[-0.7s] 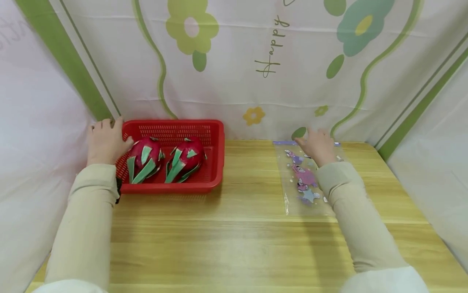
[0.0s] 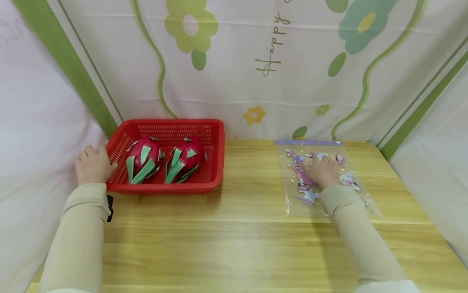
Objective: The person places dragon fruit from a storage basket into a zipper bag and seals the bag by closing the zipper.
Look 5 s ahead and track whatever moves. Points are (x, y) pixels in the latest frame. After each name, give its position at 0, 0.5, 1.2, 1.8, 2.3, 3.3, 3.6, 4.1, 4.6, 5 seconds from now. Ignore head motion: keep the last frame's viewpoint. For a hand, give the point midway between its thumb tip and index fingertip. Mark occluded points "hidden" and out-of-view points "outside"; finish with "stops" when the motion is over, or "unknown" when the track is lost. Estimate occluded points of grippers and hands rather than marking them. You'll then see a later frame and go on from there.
right hand: (309, 160) (309, 166) (309, 172) (313, 170) (317, 176) (313, 176) (311, 173) (307, 173) (301, 168) (288, 177)

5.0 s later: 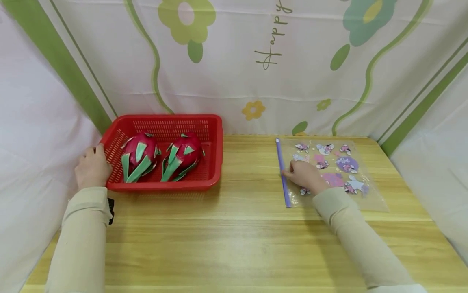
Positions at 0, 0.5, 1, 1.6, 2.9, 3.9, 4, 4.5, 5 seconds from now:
clear zipper bag with cartoon print: (329, 172) (331, 172) (336, 165) (338, 163) (337, 160) stops
left hand: (99, 155) (99, 155) (99, 155) (99, 154) (98, 154) (100, 151) (100, 151) (100, 150) (134, 127)
right hand: (288, 174) (291, 177) (302, 167) (310, 163) (308, 156) stops

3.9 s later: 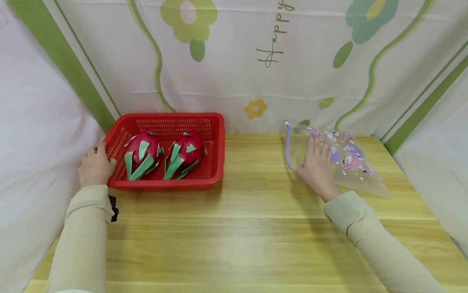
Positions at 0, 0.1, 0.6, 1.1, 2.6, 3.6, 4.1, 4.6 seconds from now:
red dragon fruit with green scales: (185, 154) (185, 154) (185, 154) (185, 154) (187, 153) (188, 152) (189, 150) (185, 140)
left hand: (103, 150) (103, 149) (103, 148) (137, 125) (183, 151) (181, 145) (182, 145) (174, 138)

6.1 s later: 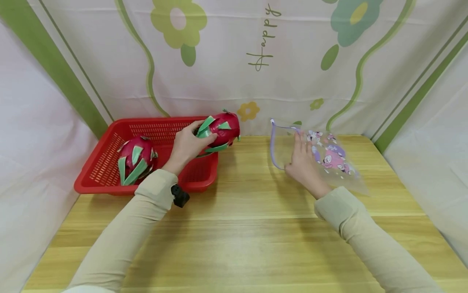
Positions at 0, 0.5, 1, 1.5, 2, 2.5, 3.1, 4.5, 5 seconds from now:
red dragon fruit with green scales: (219, 133) (242, 139) (260, 145) (269, 150) (270, 151) (271, 154) (272, 155) (276, 158) (280, 152)
left hand: (210, 127) (236, 134) (252, 141) (262, 145) (262, 148) (263, 148) (264, 147) (255, 154) (258, 155)
right hand: (296, 148) (293, 148) (292, 149) (291, 147) (291, 149) (290, 150) (286, 153) stops

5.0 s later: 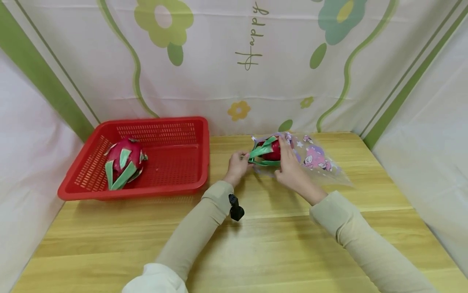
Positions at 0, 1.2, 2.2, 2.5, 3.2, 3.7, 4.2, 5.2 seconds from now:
left hand: (250, 154) (246, 151) (250, 156) (249, 146) (194, 121) (125, 128) (118, 153) (119, 154)

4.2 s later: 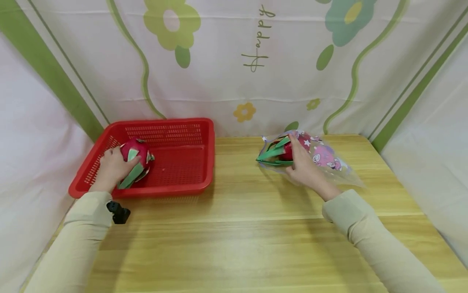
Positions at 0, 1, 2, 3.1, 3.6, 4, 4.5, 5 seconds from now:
red dragon fruit with green scales: (133, 161) (134, 158) (135, 147) (151, 127) (169, 126) (185, 127) (207, 134) (232, 147)
left hand: (126, 153) (127, 154) (128, 147) (145, 132) (162, 130) (177, 130) (199, 138) (225, 150)
right hand: (291, 150) (303, 148) stops

